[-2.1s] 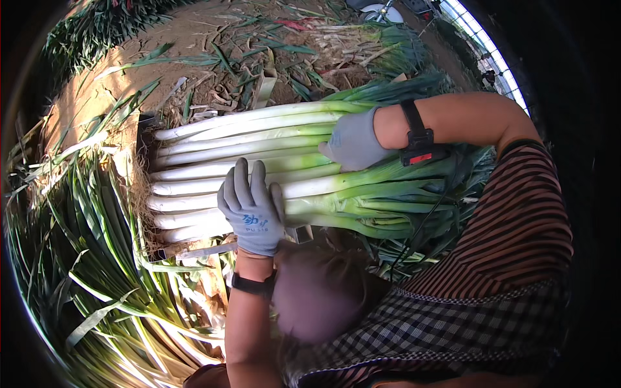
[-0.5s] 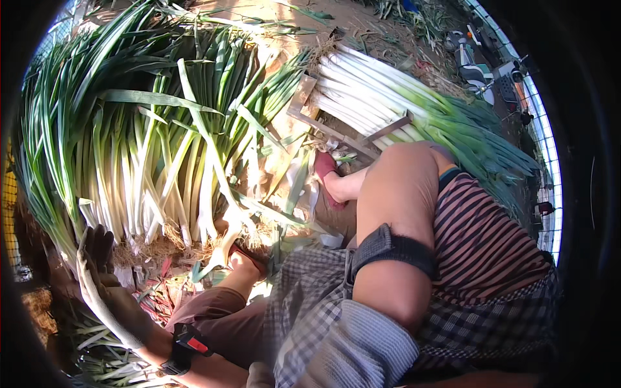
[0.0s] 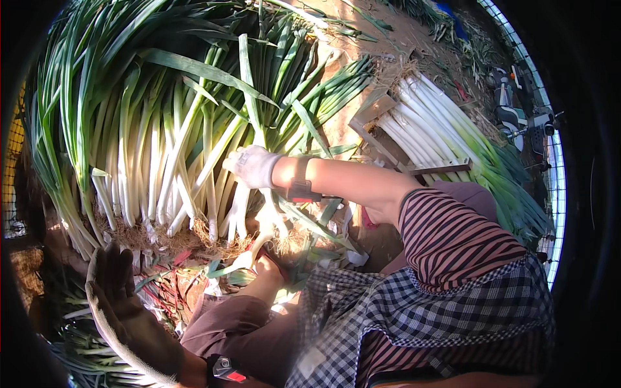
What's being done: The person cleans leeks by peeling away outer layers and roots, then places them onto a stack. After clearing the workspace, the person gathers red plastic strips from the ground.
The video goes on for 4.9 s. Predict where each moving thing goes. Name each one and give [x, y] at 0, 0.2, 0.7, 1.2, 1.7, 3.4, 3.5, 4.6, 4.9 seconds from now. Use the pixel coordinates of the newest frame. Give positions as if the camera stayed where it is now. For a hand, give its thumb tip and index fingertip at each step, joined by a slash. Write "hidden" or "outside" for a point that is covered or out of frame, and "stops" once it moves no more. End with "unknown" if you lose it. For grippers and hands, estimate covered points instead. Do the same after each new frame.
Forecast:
long leek with green leaves: [221, 150] [219, 151] [244, 156] [163, 20] [174, 204] [215, 317] [211, 320] [224, 292] [221, 345]
long leek with green leaves: hidden hidden hidden hidden hidden hidden outside [238, 269] [297, 311]
left hand: [107, 303]/[87, 262] [106, 291]/[91, 250] [105, 295]/[99, 255] [90, 359]/[65, 287] [76, 350]/[81, 331] [81, 300]/[98, 234] [83, 304]/[98, 232] [98, 283]/[108, 225] [109, 346]/[116, 284]
right hand: [239, 176]/[231, 165] [223, 159]/[218, 152] [244, 171]/[241, 170] [113, 60]/[127, 44] [160, 263]/[148, 247] [137, 325]/[157, 198] [168, 305]/[174, 212] [216, 251]/[216, 220] [225, 251]/[234, 219]

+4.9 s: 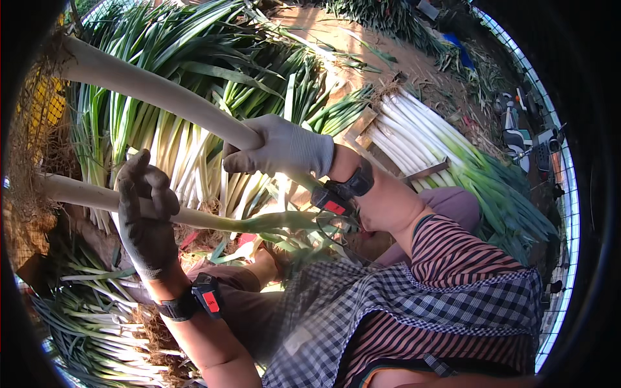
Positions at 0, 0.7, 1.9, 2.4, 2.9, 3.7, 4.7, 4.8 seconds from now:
long leek with green leaves: [199, 219] [185, 215] [226, 175] [262, 144] [247, 155] [210, 172] [363, 114] [363, 127]
long leek with green leaves: [247, 139] [205, 200] [466, 20] [507, 140] [450, 142] [460, 141] stops
outer leek leaf: hidden hidden hidden hidden hidden hidden [361, 60] [349, 80]
left hand: [121, 190]/[152, 154] [115, 182]/[137, 147] [200, 130]/[202, 134] [248, 100]/[248, 105] [227, 113]/[228, 119] [112, 168]/[123, 157] [288, 157]/[291, 152] [306, 136]/[307, 132]
right hand: [224, 167]/[236, 162] [198, 231]/[189, 216] unknown

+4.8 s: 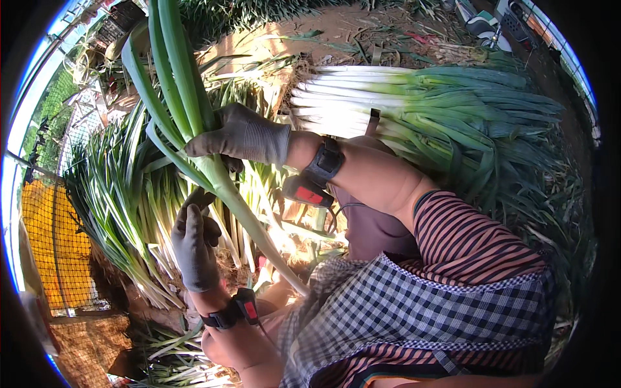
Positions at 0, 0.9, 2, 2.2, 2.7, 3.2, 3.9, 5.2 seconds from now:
long leek with green leaves: [215, 175] [237, 162] [228, 205] [227, 216] [227, 191] [226, 191] [232, 210] [161, 271]
outer leek leaf: [175, 158] [232, 235] hidden hidden hidden hidden hidden hidden
left hand: [191, 206]/[203, 195] [272, 278]/[276, 284] [231, 221]/[232, 215] [252, 223]/[257, 222] [212, 227]/[214, 218] [244, 293]/[237, 294] [258, 235]/[261, 234] [102, 270]/[114, 262]
right hand: [192, 147]/[198, 151] [217, 151]/[236, 144] [216, 186]/[204, 188] [211, 192]/[202, 195] [204, 178]/[212, 177] [208, 178]/[214, 176] [223, 188]/[219, 193] [212, 257]/[201, 243]

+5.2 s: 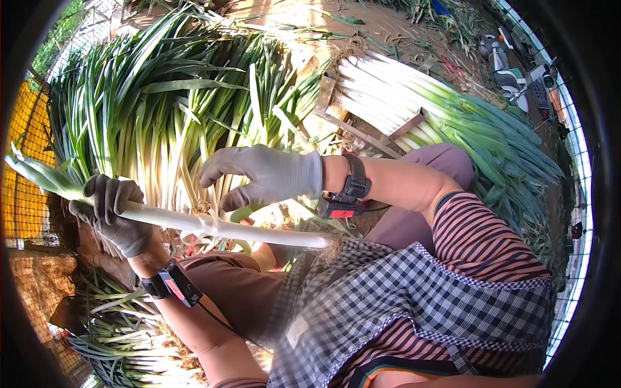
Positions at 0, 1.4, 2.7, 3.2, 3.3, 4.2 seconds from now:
long leek with green leaves: [146, 213] [141, 226] [168, 327] [175, 309] [172, 310] [173, 321]
pale strip of leek skin: [209, 213] [405, 171] hidden hidden hidden hidden
left hand: [71, 200]/[88, 192] [83, 281]/[89, 263] [155, 332]/[158, 329] [165, 335]/[147, 326] [163, 338]/[146, 328] [154, 356]/[151, 345]
right hand: [224, 208]/[208, 189] [394, 150]/[380, 155] [219, 252]/[210, 240] [281, 210]/[276, 209] [305, 173]/[299, 170] [229, 235]/[232, 227]

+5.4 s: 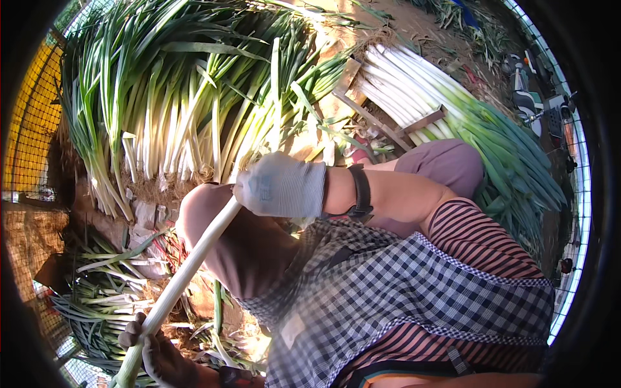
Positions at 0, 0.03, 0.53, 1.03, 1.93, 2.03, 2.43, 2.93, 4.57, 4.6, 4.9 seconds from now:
long leek with green leaves: [173, 291] [173, 291] [175, 298] [204, 301] [173, 294] [175, 292] [180, 291] [191, 286] [96, 232] [98, 233] [105, 230]
left hand: [141, 339]/[129, 327] [141, 341]/[129, 329] [148, 348]/[139, 338] [179, 358]/[173, 371] [153, 348]/[142, 337] [154, 349]/[141, 337] [159, 357]/[144, 348] [163, 357]/[149, 349] [120, 224]/[117, 218] [121, 225]/[118, 219] [138, 221]/[136, 217]
right hand: [251, 200]/[252, 192] [251, 200]/[251, 192] [247, 196]/[248, 193] [274, 133]/[280, 137] [246, 199]/[249, 189] [247, 199]/[249, 189] [247, 204]/[251, 197] [255, 167]/[267, 160] [241, 210]/[245, 194] [242, 209]/[247, 193] [252, 218]/[261, 200]

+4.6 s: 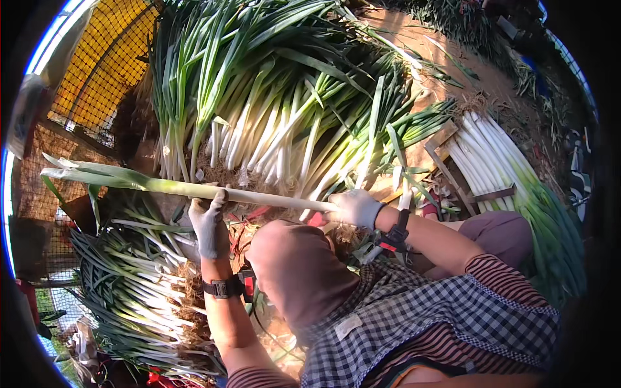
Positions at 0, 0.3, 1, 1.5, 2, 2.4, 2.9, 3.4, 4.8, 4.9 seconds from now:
long leek with green leaves: [189, 189] [193, 190] [208, 204] [306, 46] [545, 139] [505, 107] [362, 105] [339, 149] hidden hidden
bunch of leafy leeks: hidden hidden [303, 114] hidden hidden hidden hidden [299, 110] [250, 136] [255, 139]
left hand: [219, 191]/[216, 186] [232, 195]/[230, 191] [248, 215]/[240, 210] [298, 132]/[288, 110] [478, 105]/[491, 97] [444, 109]/[443, 102] [302, 171]/[301, 170] [283, 154]/[274, 142] [219, 212]/[203, 186] [220, 204]/[212, 170]
right hand: [326, 219]/[333, 208] [331, 229]/[342, 218] [335, 201]/[340, 197] [373, 59]/[356, 40] [572, 150]/[578, 141] [543, 102]/[544, 101] [370, 93]/[368, 91] [317, 139]/[323, 133] [253, 155]/[244, 152] [261, 155]/[250, 142]

